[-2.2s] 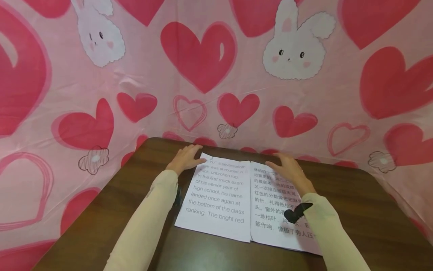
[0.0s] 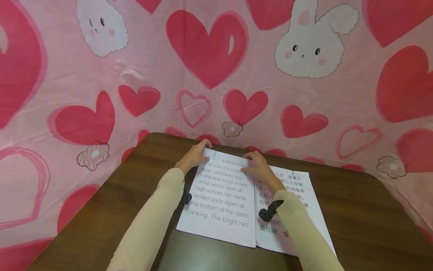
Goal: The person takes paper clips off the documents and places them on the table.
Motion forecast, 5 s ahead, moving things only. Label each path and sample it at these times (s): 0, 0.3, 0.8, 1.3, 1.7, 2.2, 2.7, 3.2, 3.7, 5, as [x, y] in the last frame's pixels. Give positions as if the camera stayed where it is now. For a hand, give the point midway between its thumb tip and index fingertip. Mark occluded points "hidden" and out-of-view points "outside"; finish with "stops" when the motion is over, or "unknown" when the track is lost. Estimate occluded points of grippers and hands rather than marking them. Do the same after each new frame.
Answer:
right hand: [243, 164] [243, 162] [245, 158] stops

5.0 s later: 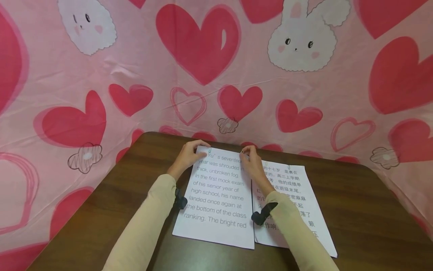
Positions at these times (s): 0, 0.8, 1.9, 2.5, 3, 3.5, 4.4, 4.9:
small pale paper clip: [242, 153] [243, 153] [245, 153] [246, 152] [249, 151] [253, 150] [259, 150] [260, 150]
right hand: [242, 152] [243, 152] [245, 151] [246, 150] [250, 149] [255, 149] [260, 149] [262, 149]

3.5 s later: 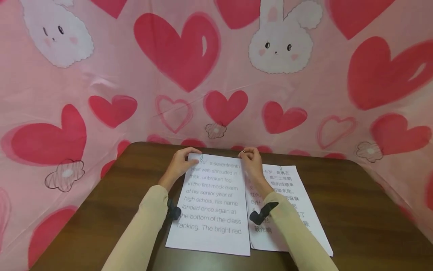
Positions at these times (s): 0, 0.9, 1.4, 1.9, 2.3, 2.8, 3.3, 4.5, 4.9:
small pale paper clip: [242, 154] [247, 153] [249, 153] [248, 152] [250, 152] [251, 152] [254, 152] [260, 154] [261, 154]
right hand: [244, 152] [249, 152] [250, 152] [250, 151] [251, 152] [253, 151] [256, 151] [261, 152] [263, 153]

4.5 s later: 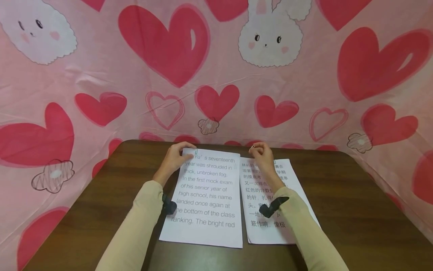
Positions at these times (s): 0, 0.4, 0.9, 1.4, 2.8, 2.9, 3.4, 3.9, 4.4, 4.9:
small pale paper clip: [252, 148] [254, 149] [255, 150] [257, 150] [263, 149] [264, 149] [265, 149] [268, 149] [270, 149] [275, 149]
right hand: [254, 147] [256, 147] [257, 148] [259, 149] [266, 148] [266, 148] [268, 149] [270, 148] [272, 148] [276, 148]

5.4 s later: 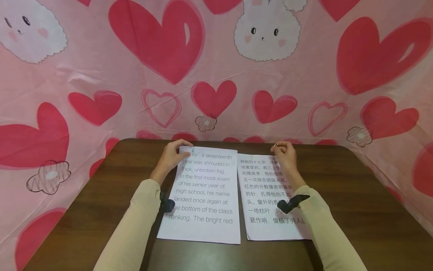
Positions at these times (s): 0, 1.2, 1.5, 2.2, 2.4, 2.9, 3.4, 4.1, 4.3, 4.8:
small pale paper clip: [275, 146] [280, 147] [280, 149] [287, 152] [289, 151] [293, 153] [296, 154] [300, 156] [301, 156] [304, 158]
right hand: [277, 144] [282, 146] [282, 147] [290, 151] [292, 152] [296, 152] [299, 153] [302, 155] [304, 156] [306, 159]

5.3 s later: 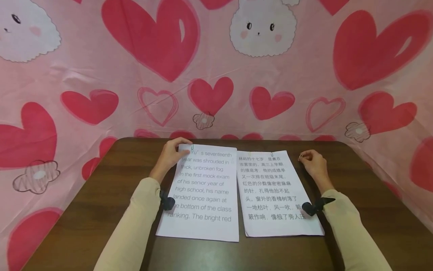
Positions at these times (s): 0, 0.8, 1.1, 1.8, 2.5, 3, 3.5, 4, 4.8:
right hand: [304, 157] [304, 157] [304, 157] [304, 152] [294, 146] [291, 145] [289, 145] [288, 145] [283, 143]

